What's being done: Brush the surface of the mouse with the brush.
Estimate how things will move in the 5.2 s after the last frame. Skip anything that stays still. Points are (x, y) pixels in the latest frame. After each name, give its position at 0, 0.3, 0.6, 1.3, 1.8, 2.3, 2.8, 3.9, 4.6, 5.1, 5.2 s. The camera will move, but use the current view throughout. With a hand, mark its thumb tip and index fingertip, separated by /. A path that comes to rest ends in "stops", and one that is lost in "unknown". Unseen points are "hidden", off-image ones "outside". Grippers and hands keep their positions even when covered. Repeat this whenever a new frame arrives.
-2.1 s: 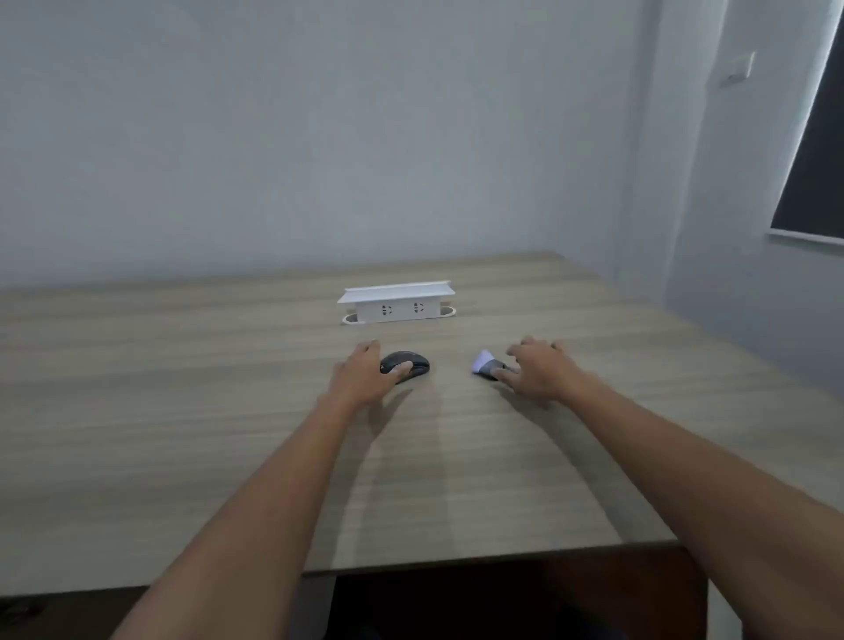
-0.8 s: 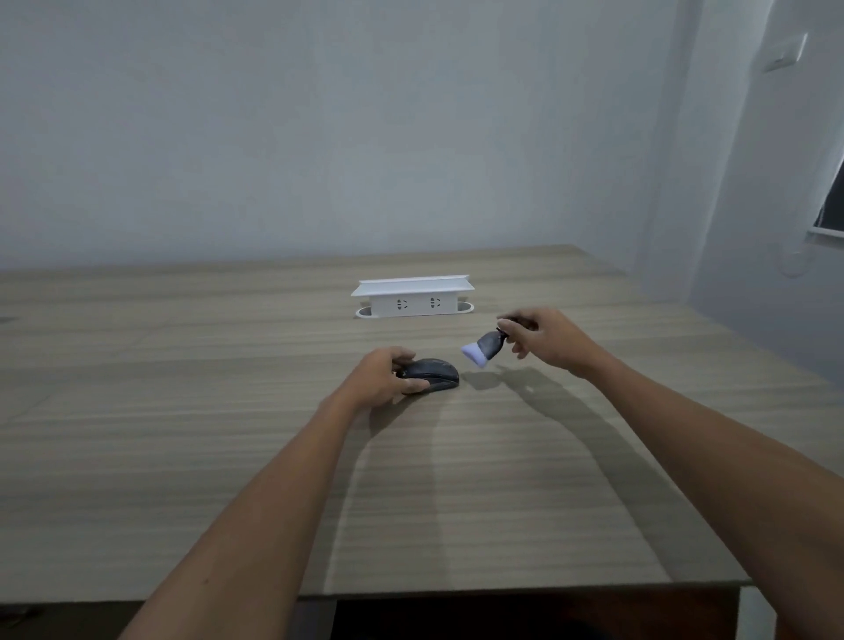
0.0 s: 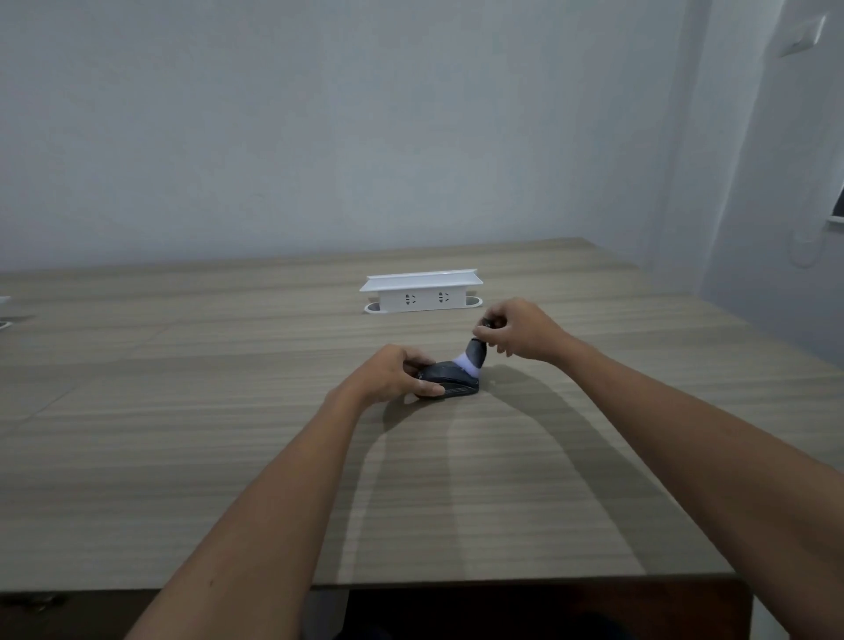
black brush with lilac bristles: (476, 350) (480, 350) (488, 353) (466, 348) (463, 344) (468, 346) (481, 354) (495, 361) (474, 354) (487, 357) (471, 352)
right hand: (480, 330)/(485, 340) (473, 332)/(479, 342) (480, 331)/(486, 341) (469, 329)/(474, 340) (471, 326)/(477, 339) (477, 329)/(483, 340) (482, 338)/(488, 349) (493, 344)/(499, 352) (483, 340)/(488, 349) (488, 339)/(492, 347) (479, 337)/(483, 345)

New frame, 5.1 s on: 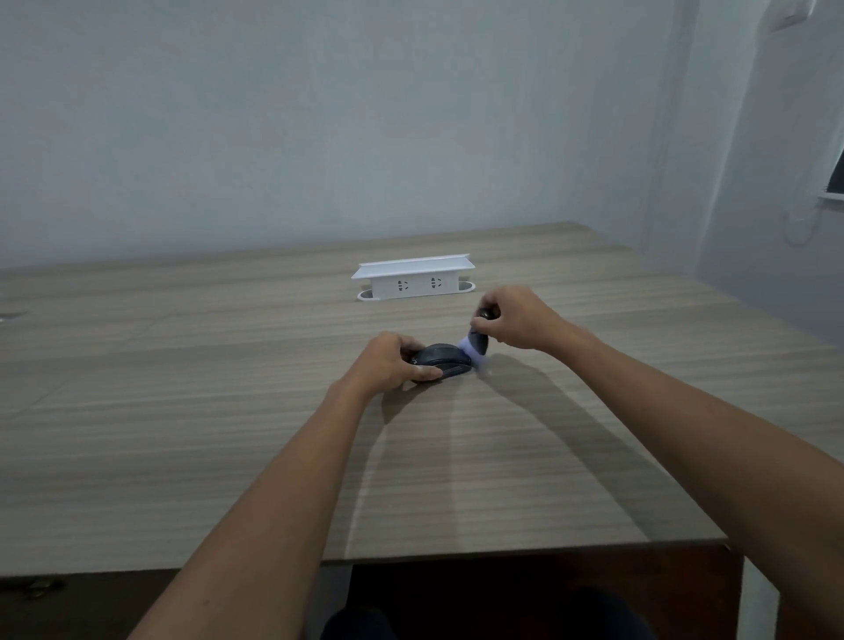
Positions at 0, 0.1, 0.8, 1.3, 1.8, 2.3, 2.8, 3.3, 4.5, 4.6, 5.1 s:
black brush with lilac bristles: (477, 339) (462, 334) (471, 333) (459, 329) (464, 328) (488, 343) (473, 342) (463, 334) (462, 337) (473, 340) (448, 326)
right hand: (478, 321)/(483, 329) (469, 318)/(473, 327) (469, 315)/(473, 323) (461, 310)/(466, 319) (466, 311)/(469, 318) (485, 325)/(488, 335) (478, 326)/(484, 335) (469, 318)/(475, 328) (466, 321)/(472, 330) (472, 324)/(477, 332) (448, 310)/(457, 319)

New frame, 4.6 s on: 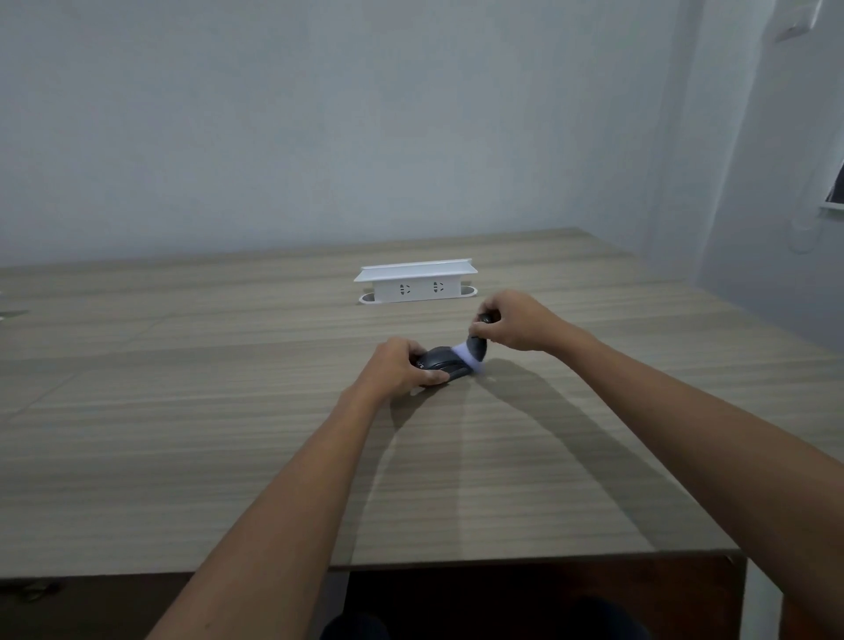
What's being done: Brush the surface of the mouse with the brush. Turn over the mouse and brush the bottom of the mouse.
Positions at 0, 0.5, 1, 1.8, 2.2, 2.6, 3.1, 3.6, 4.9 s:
black brush with lilac bristles: (476, 344) (452, 329) (475, 335) (469, 336) (490, 348) (484, 350) (470, 356) (477, 359) (475, 350)
left hand: (447, 376)/(433, 364) (445, 377)/(438, 362) (443, 376)/(438, 360) (442, 375)/(440, 362) (444, 375)/(439, 362) (438, 364)/(430, 362) (434, 356)/(436, 353) stops
right hand: (475, 328)/(480, 336) (452, 314)/(460, 323) (463, 319)/(470, 328) (473, 322)/(479, 336) (488, 330)/(495, 342) (489, 332)/(492, 343) (479, 347)/(492, 348) (487, 349)/(485, 363) (488, 339)/(482, 352)

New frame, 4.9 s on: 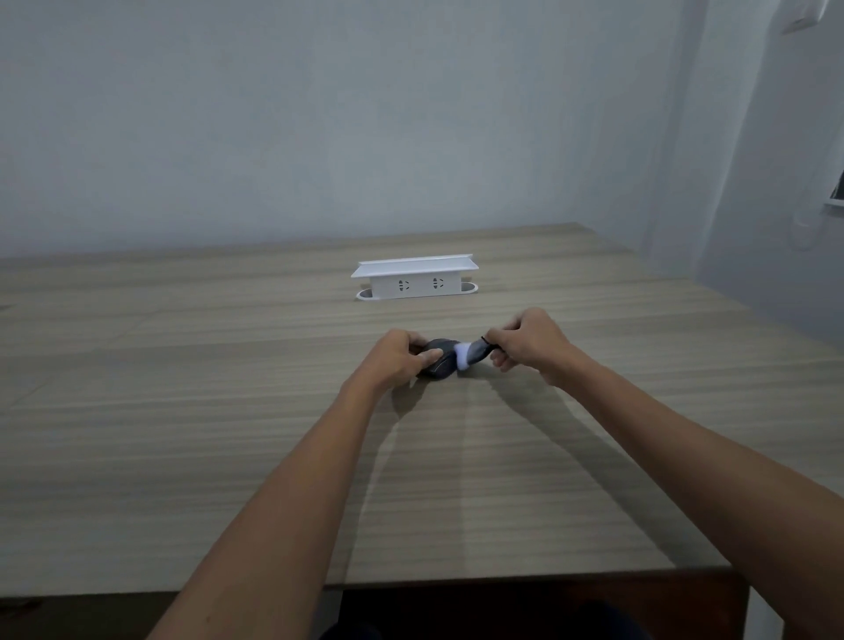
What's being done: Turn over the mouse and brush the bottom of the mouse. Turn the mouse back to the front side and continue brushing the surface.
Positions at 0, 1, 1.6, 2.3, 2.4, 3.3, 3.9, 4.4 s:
black brush with lilac bristles: (479, 350) (477, 352) (464, 361) (468, 360) (485, 350) (495, 340) (478, 339) (484, 331)
left hand: (438, 351)/(434, 349) (438, 352)/(435, 349) (438, 352)/(436, 348) (438, 351)/(434, 350) (437, 350)/(435, 350) (438, 349)/(435, 348) (418, 335)/(422, 357) (400, 360)/(418, 330)
right hand: (492, 339)/(486, 353) (492, 343)/(489, 356) (480, 348)/(483, 362) (483, 349)/(482, 363) (499, 340)/(490, 355) (514, 331)/(501, 349) (487, 322)/(493, 334) (494, 318)/(501, 326)

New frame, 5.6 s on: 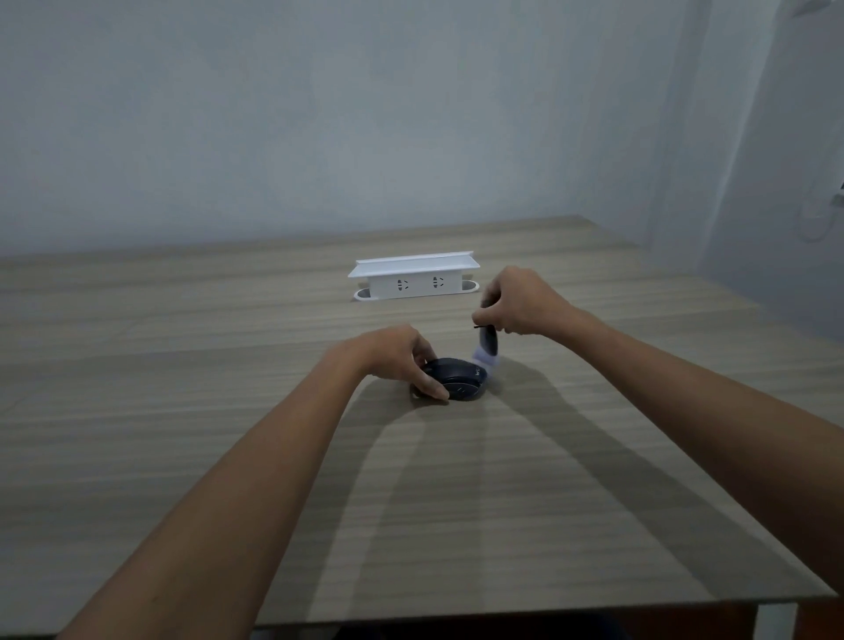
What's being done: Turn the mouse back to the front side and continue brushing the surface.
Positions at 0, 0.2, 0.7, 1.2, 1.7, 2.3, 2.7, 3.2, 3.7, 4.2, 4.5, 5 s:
black brush with lilac bristles: (488, 339) (469, 341) (484, 341) (458, 342) (496, 343) (512, 355) (501, 351) (458, 359) (488, 339) (487, 346) (489, 347) (487, 359)
left hand: (448, 394)/(438, 371) (449, 392)/(437, 371) (451, 394)/(440, 372) (454, 397)/(432, 379) (451, 394)/(440, 374) (456, 394)/(440, 380) (457, 394)/(439, 379) (458, 393)/(432, 383) (463, 392)/(437, 382) (470, 373)/(440, 376) (450, 368)/(454, 353) (443, 361)/(455, 348)
right hand: (478, 317)/(485, 324) (468, 318)/(475, 327) (481, 318)/(487, 329) (467, 323)/(473, 334) (492, 321)/(500, 331) (502, 335)/(503, 340) (497, 333)/(496, 337) (458, 338)/(461, 343) (476, 322)/(482, 328) (492, 326)/(496, 341) (498, 337)/(504, 347) (500, 359)/(502, 361)

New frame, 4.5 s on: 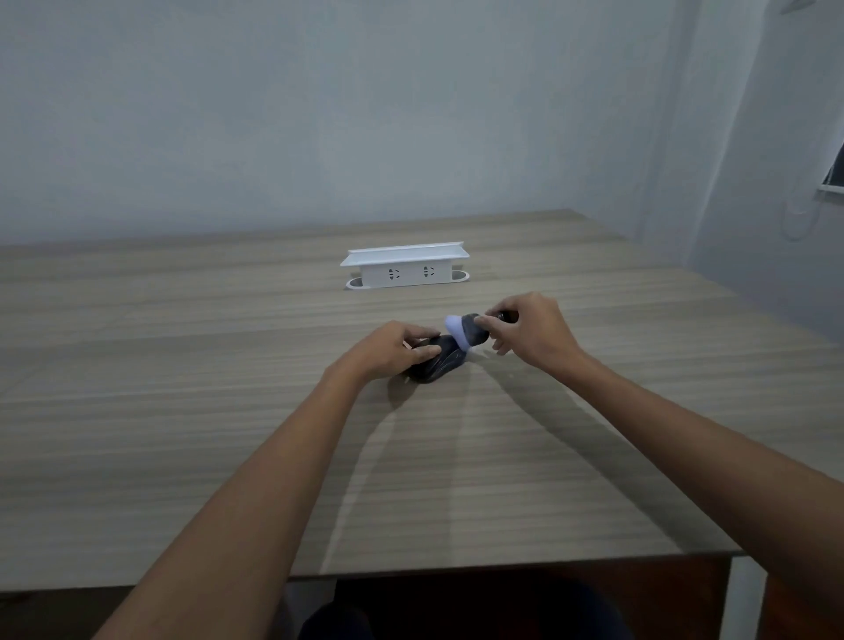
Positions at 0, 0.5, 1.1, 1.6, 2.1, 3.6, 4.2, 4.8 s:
black computer mouse: (437, 358) (435, 355) (434, 353) (432, 351) (435, 352) (431, 355) (438, 351) (455, 356)
black brush with lilac bristles: (473, 329) (470, 340) (469, 349) (449, 357) (474, 342) (460, 342) (488, 325) (489, 320)
left hand: (436, 349)/(441, 336) (430, 342)/(441, 331) (431, 342)/(438, 331) (431, 343)/(438, 333) (432, 341)/(439, 331) (429, 341)/(440, 332) (430, 337)/(440, 328) (449, 373)/(454, 338)
right hand: (482, 319)/(487, 328) (483, 339)/(485, 341) (471, 353)/(481, 345) (454, 364)/(457, 357) (466, 346)/(480, 341) (468, 348)/(469, 342) (487, 325)/(491, 325) (492, 310)/(493, 315)

